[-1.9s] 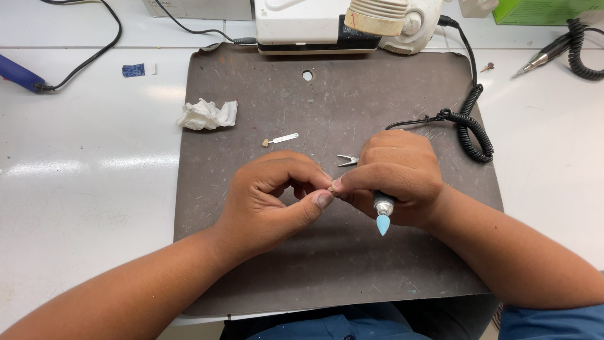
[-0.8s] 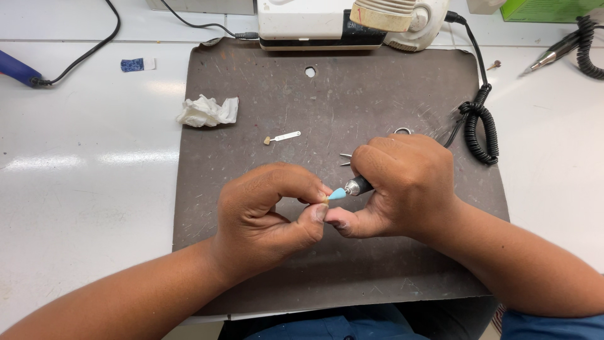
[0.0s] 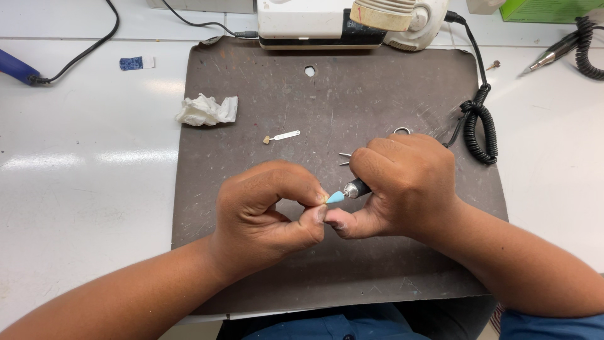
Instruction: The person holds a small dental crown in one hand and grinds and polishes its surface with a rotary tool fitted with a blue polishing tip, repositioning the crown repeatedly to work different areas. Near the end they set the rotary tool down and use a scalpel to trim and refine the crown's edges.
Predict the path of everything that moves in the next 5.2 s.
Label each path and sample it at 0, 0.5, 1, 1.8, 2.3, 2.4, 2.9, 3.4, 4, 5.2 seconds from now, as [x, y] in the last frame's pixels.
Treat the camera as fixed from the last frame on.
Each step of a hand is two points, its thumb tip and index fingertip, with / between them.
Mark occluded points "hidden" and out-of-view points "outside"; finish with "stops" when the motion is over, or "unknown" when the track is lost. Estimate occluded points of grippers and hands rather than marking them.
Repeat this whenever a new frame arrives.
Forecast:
black rotary handpiece with blue polishing tip: [361, 187] [361, 187] [368, 185] [361, 188] [362, 187] [363, 185] [369, 175] [369, 184] [367, 184] [362, 183]
right hand: [320, 215]/[374, 183] [321, 219]/[382, 185] [320, 216]/[388, 182] [317, 221]/[386, 185] [321, 221]/[387, 184] [320, 219]/[388, 183] [320, 208]/[393, 177] [325, 211]/[389, 181] [325, 211]/[386, 179] [321, 212]/[379, 179]

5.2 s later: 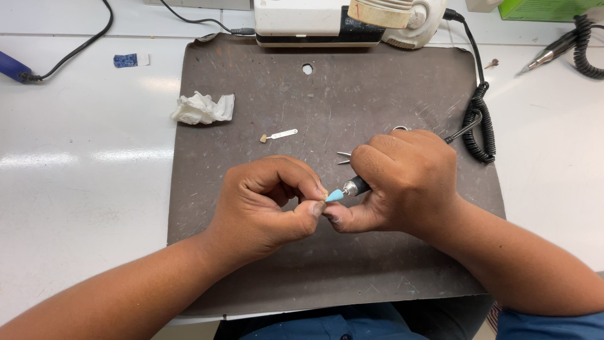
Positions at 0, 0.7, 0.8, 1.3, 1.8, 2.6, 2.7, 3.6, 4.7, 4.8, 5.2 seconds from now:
black rotary handpiece with blue polishing tip: [360, 185] [360, 184] [360, 185] [367, 178] [381, 196] [371, 199] [372, 199] [372, 202] stops
small beige dental crown: [323, 201] [323, 198] [324, 198] [324, 194] [329, 175] [326, 184] [326, 184] [327, 190] stops
left hand: [318, 209]/[315, 201] [319, 210]/[316, 202] [319, 210]/[316, 201] [316, 204]/[312, 195] [319, 182]/[327, 177] [322, 194]/[325, 189] [321, 193]/[324, 188] [318, 197]/[318, 191] [321, 198]/[321, 198] [322, 198]/[320, 196] [321, 197]/[321, 192]
right hand: [319, 215]/[377, 181] [319, 213]/[378, 182] [320, 214]/[378, 180] [322, 206]/[375, 178] [330, 182]/[335, 168] [330, 186]/[331, 172] [330, 185]/[331, 171] [331, 191]/[336, 178] [334, 207]/[344, 187] [331, 203]/[346, 183] [329, 199]/[334, 180]

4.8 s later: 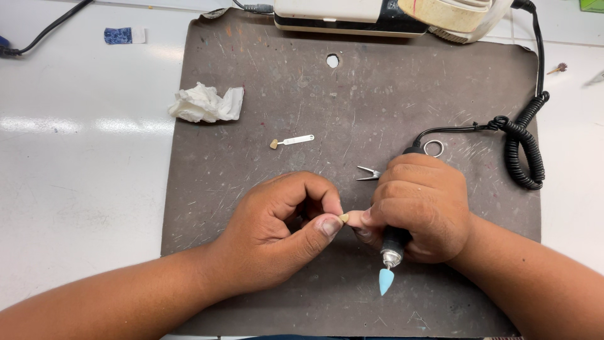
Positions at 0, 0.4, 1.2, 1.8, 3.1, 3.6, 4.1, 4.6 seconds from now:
black rotary handpiece with blue polishing tip: [395, 240] [392, 240] [396, 243] [386, 216] [379, 206] stops
right hand: [345, 226]/[366, 212] [343, 222]/[352, 204] [348, 221]/[349, 206] [340, 235]/[381, 202] [329, 233]/[386, 200] [324, 235]/[389, 199] [323, 231]/[385, 194] [325, 226]/[385, 195]

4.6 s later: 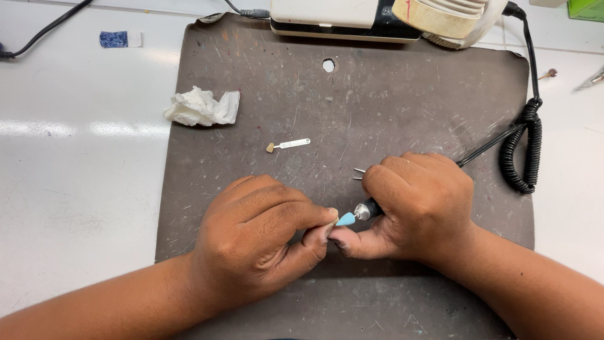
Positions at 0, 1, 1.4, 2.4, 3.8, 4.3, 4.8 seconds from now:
black rotary handpiece with blue polishing tip: [372, 208] [388, 179] [405, 129] [403, 134] [390, 167] [400, 192] [395, 200]
small beige dental crown: [334, 222] [314, 193] [307, 179] [337, 175] [341, 174] [350, 196] [352, 214]
left hand: [328, 225]/[324, 215] [307, 192]/[309, 192] [299, 182]/[307, 181] [331, 179]/[333, 178] [333, 178]/[336, 178] [344, 202]/[349, 198] [346, 224]/[349, 217]
right hand: [323, 229]/[382, 198] [346, 190]/[387, 175] [396, 141]/[401, 122] [388, 141]/[390, 122] [342, 196]/[385, 165] [349, 221]/[400, 189] [348, 234]/[399, 200]

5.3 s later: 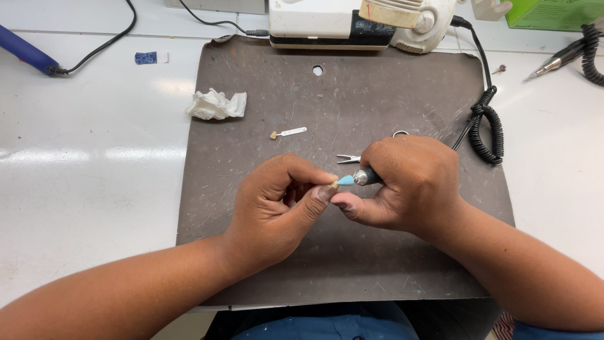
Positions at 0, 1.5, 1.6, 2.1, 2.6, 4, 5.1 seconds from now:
black rotary handpiece with blue polishing tip: [371, 176] [374, 175] [378, 181] [391, 203] [389, 203] [392, 194] [375, 184]
left hand: [330, 193]/[328, 187] [322, 189]/[329, 194] [325, 190]/[332, 195] [330, 192]/[346, 196] [331, 192]/[345, 196] [334, 198]/[348, 189] [331, 199]/[335, 194]
right hand: [330, 203]/[375, 178] [333, 202]/[367, 174] [333, 206]/[363, 175] [339, 205]/[346, 188] [339, 209]/[349, 188] [341, 201]/[368, 180] [339, 206]/[367, 182]

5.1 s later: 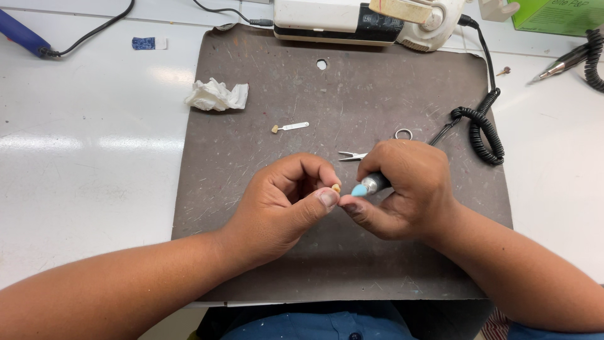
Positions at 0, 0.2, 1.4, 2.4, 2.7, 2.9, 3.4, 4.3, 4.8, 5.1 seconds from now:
black rotary handpiece with blue polishing tip: [377, 181] [371, 184] [371, 181] [369, 184] [368, 181] [368, 179] [369, 181] [390, 215] [374, 183] [372, 187]
left hand: [332, 196]/[336, 191] [333, 205]/[332, 195] [326, 194]/[330, 192] [326, 193]/[328, 197] [325, 190]/[327, 194] [325, 190]/[327, 194] [325, 188]/[330, 189] [334, 202]/[336, 199] [332, 205]/[333, 204] [332, 205]/[331, 204]
right hand: [339, 203]/[369, 179] [335, 217]/[369, 184] [331, 210]/[369, 184] [327, 204]/[375, 184] [327, 201]/[374, 183] [327, 202]/[374, 183] [328, 200]/[372, 181] [343, 196]/[352, 186] [333, 210]/[379, 182] [332, 209]/[379, 183]

